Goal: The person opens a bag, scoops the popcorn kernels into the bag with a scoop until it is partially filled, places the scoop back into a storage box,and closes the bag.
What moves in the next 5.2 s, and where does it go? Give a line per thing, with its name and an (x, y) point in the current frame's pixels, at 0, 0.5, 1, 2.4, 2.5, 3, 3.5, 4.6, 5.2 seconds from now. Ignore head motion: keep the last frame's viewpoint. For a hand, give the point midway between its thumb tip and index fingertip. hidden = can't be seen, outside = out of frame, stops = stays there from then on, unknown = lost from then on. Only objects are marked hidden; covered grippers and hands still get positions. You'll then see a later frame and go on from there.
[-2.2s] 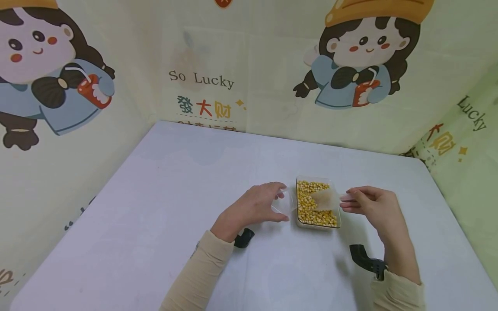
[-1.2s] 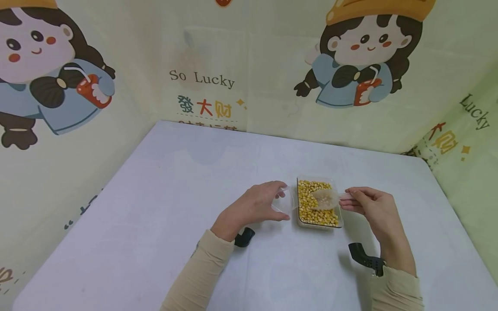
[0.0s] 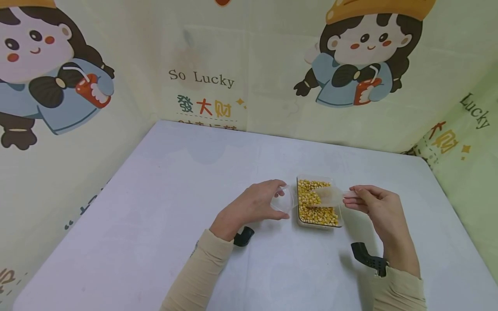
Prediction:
translucent plastic scoop: (329, 196) (331, 196) (331, 196) (331, 193) (331, 192) (321, 192) (312, 194) (327, 191) (340, 191)
right hand: (355, 189) (357, 190) (358, 189) (364, 188) (364, 188) (354, 186) (345, 184) (362, 182) (376, 185)

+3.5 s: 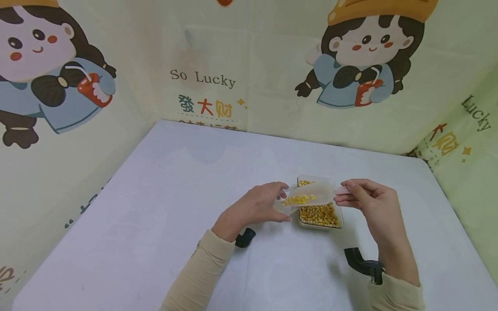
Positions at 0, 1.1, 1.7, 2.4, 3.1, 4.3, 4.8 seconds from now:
translucent plastic scoop: (313, 194) (328, 192) (341, 192) (351, 202) (353, 208) (336, 209) (331, 207)
right hand: (346, 185) (363, 184) (377, 186) (385, 195) (384, 198) (362, 199) (354, 198)

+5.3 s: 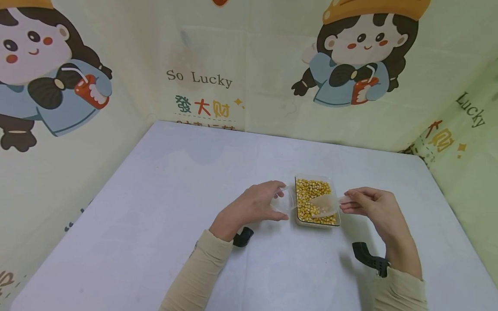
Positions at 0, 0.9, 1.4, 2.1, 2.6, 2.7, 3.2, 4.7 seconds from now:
translucent plastic scoop: (327, 205) (331, 199) (331, 198) (330, 197) (330, 194) (330, 194) (327, 191) (309, 192)
right hand: (349, 195) (357, 191) (359, 191) (360, 192) (361, 191) (362, 191) (361, 187) (341, 185)

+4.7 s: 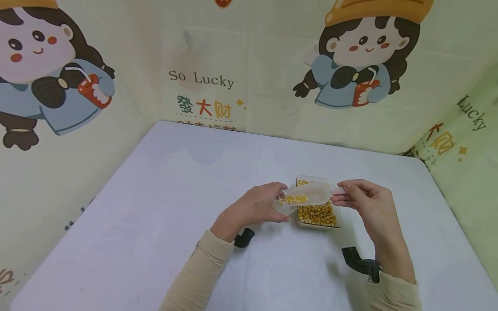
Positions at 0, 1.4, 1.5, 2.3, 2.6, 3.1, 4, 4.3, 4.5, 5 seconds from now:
translucent plastic scoop: (310, 194) (328, 188) (330, 188) (337, 187) (340, 187) (343, 189) (342, 191) (338, 192) (337, 192) (332, 192)
right hand: (342, 186) (363, 183) (365, 183) (369, 182) (371, 183) (373, 184) (366, 185) (362, 185) (360, 185) (355, 186)

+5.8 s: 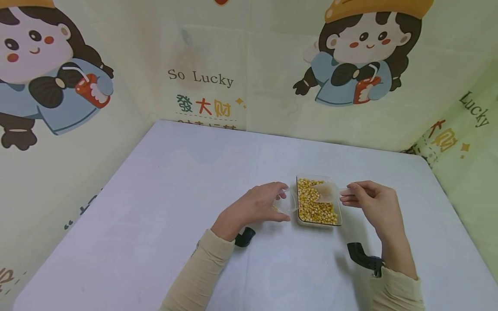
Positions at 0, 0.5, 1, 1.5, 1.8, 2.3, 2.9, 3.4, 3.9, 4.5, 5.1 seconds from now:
right hand: (351, 187) (351, 186) (350, 188) (349, 188) (350, 188) (352, 186) (356, 185) (358, 185) (360, 186) (362, 186) (365, 184)

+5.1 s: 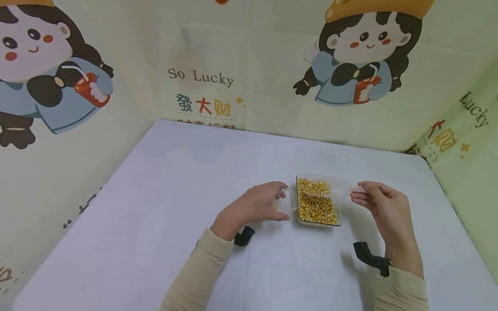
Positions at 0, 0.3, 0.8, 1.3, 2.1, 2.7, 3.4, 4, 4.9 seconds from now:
translucent plastic scoop: (331, 188) (330, 188) (323, 188) (316, 190) (312, 193) (322, 190) (336, 189) (340, 194) (333, 196)
right hand: (364, 184) (363, 184) (357, 182) (350, 183) (346, 183) (357, 182) (371, 182) (370, 185) (362, 187)

